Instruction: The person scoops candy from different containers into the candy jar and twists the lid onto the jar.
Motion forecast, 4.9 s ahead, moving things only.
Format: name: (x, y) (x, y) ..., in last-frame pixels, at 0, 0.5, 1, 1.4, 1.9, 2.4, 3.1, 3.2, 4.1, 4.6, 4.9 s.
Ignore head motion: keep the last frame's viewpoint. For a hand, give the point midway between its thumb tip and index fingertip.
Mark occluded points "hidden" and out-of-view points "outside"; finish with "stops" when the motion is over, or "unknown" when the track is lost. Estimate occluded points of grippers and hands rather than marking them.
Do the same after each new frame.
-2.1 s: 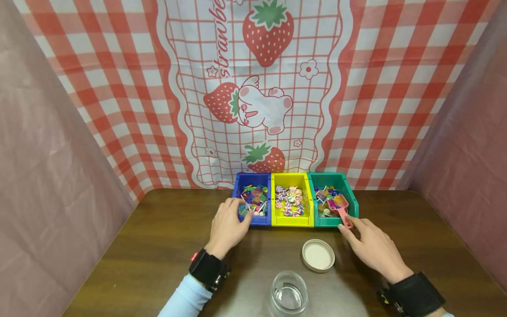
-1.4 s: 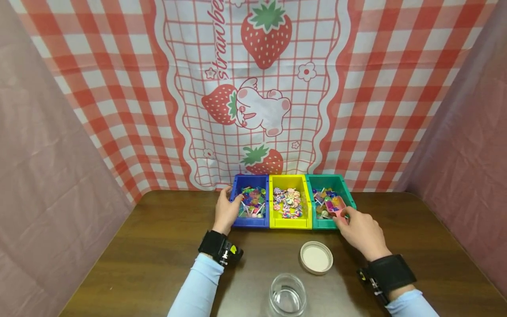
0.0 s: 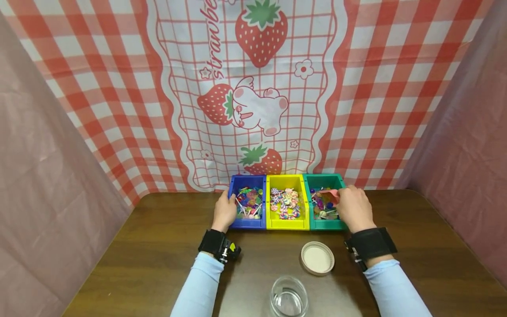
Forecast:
pink plastic scoop: (330, 195) (333, 200) (336, 196) (334, 201) (330, 203) (326, 200) (324, 200) (324, 200) (321, 203) (323, 199) (327, 198)

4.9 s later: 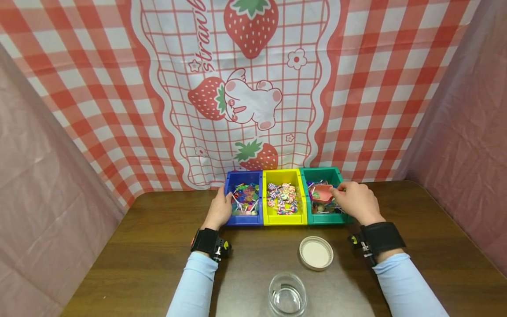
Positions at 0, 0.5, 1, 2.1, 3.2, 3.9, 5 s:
pink plastic scoop: (324, 192) (330, 190) (331, 189) (316, 202) (295, 268) (296, 269) (324, 188)
right hand: (337, 191) (344, 192) (348, 188) (335, 193) (298, 241) (297, 242) (340, 185)

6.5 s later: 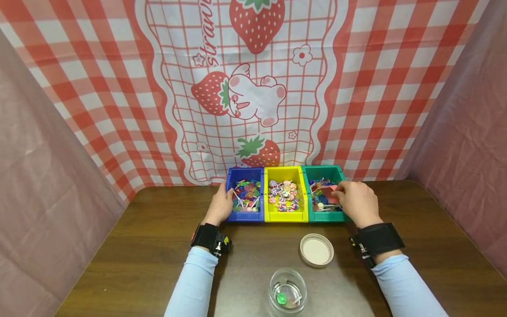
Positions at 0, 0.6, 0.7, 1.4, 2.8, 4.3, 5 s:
pink plastic scoop: (330, 194) (330, 195) (330, 196) (322, 195) (334, 186) (321, 190) (303, 232)
right hand: (338, 192) (341, 191) (341, 192) (334, 196) (346, 188) (343, 191) (320, 218)

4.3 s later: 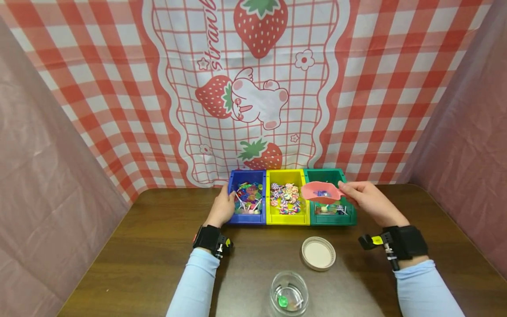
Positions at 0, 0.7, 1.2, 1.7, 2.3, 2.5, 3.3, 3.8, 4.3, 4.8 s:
pink plastic scoop: (323, 192) (305, 234) (300, 257) (300, 269) (300, 272) (301, 272) (302, 267) (311, 234) (336, 189) (337, 198)
right hand: (344, 194) (322, 220) (312, 237) (310, 248) (309, 251) (310, 251) (312, 248) (326, 221) (350, 185) (347, 190)

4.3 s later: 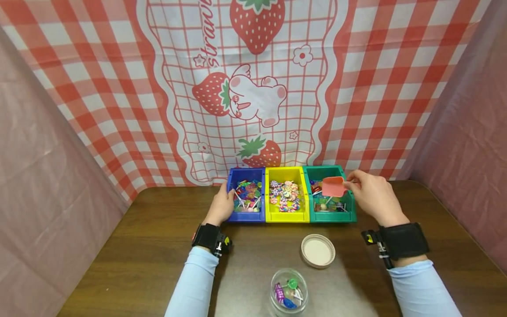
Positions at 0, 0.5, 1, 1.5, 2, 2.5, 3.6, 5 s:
pink plastic scoop: (335, 187) (336, 196) (333, 194) (328, 197) (324, 191) (324, 192) (330, 190) (335, 172)
right hand: (350, 182) (346, 188) (342, 191) (338, 193) (334, 192) (334, 191) (343, 189) (354, 176)

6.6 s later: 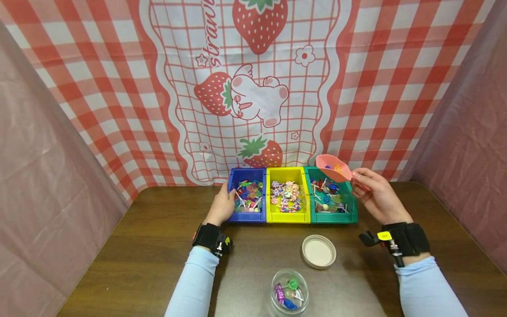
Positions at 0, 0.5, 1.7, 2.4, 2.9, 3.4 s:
pink plastic scoop: (335, 168) (316, 198) (303, 260) (302, 262) (302, 235) (337, 186)
right hand: (356, 175) (338, 192) (317, 239) (315, 242) (320, 221) (350, 184)

